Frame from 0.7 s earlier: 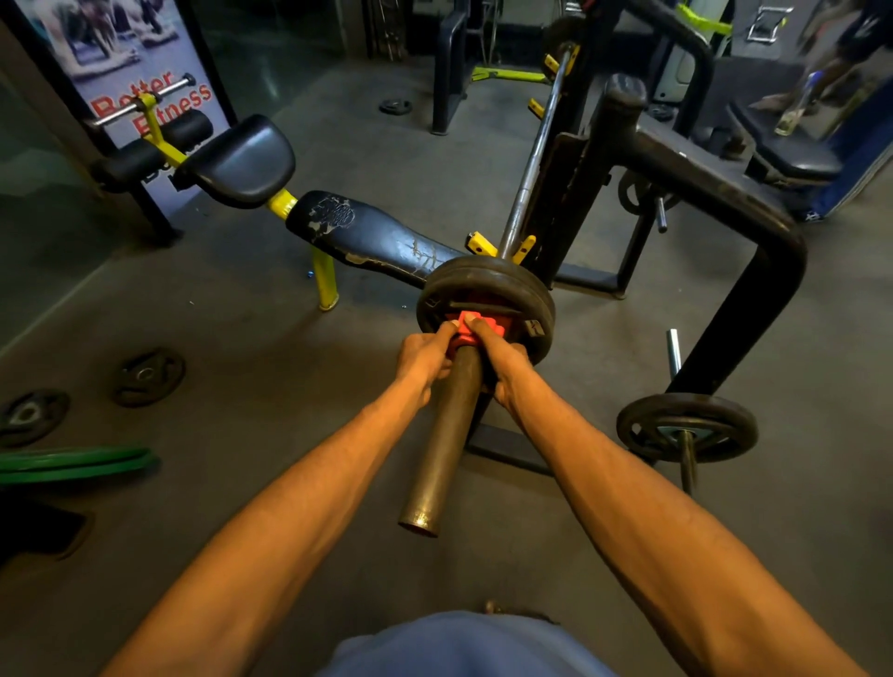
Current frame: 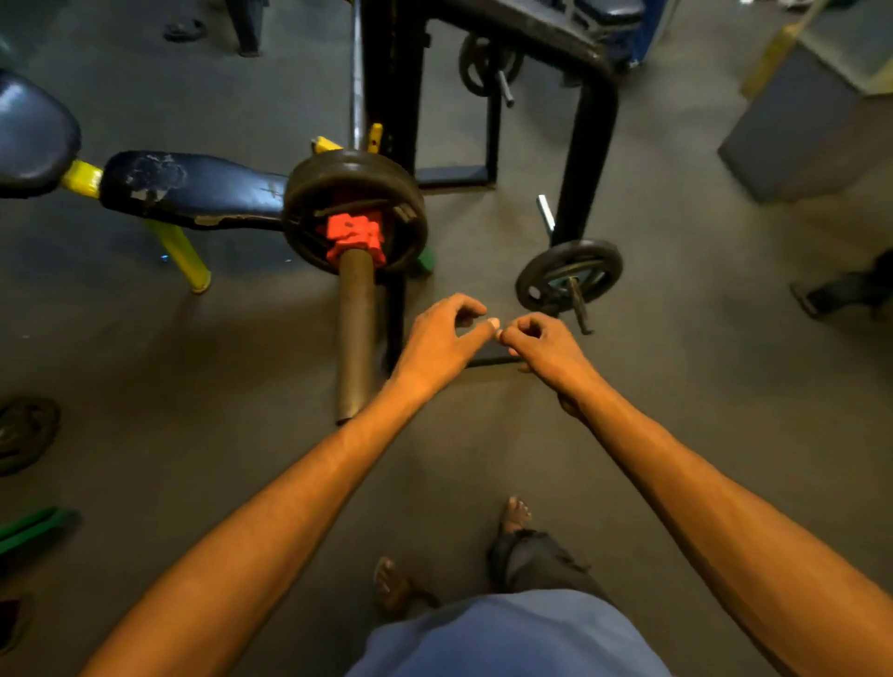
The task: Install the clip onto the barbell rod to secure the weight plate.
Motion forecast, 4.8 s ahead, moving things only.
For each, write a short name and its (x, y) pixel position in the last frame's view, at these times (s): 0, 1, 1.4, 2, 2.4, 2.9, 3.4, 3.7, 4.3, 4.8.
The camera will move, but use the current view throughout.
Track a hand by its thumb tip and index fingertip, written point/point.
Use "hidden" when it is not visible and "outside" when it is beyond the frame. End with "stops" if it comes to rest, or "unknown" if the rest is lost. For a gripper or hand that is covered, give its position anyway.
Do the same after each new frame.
left hand: (493, 326)/(483, 320) (851, 210)/(826, 189) (851, 99)/(830, 93) outside/(720, 1) outside outside outside outside outside outside
right hand: (496, 331)/(505, 337) (875, 223)/(879, 218) (872, 99)/(875, 100) outside outside outside outside outside outside outside

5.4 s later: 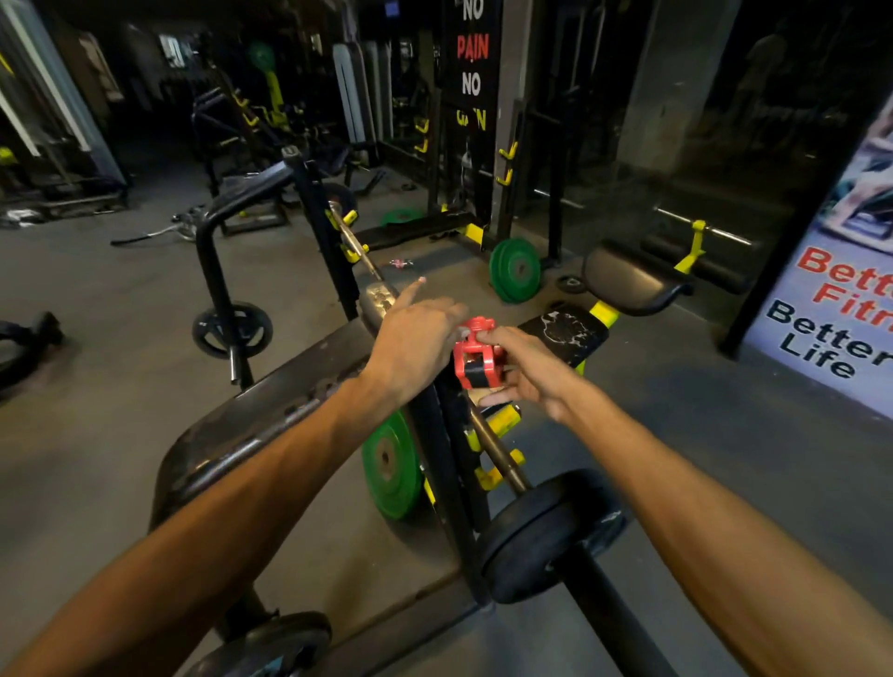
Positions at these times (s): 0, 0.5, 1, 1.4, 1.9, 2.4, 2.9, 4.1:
red barbell clip: (477, 357) (598, 452) outside outside outside outside outside (576, 560)
left hand: (462, 329)/(462, 323) (574, 408)/(587, 398) outside outside outside outside outside (567, 582)/(553, 576)
right hand: (477, 338)/(475, 341) (620, 442)/(591, 444) outside outside outside outside outside (600, 540)/(584, 559)

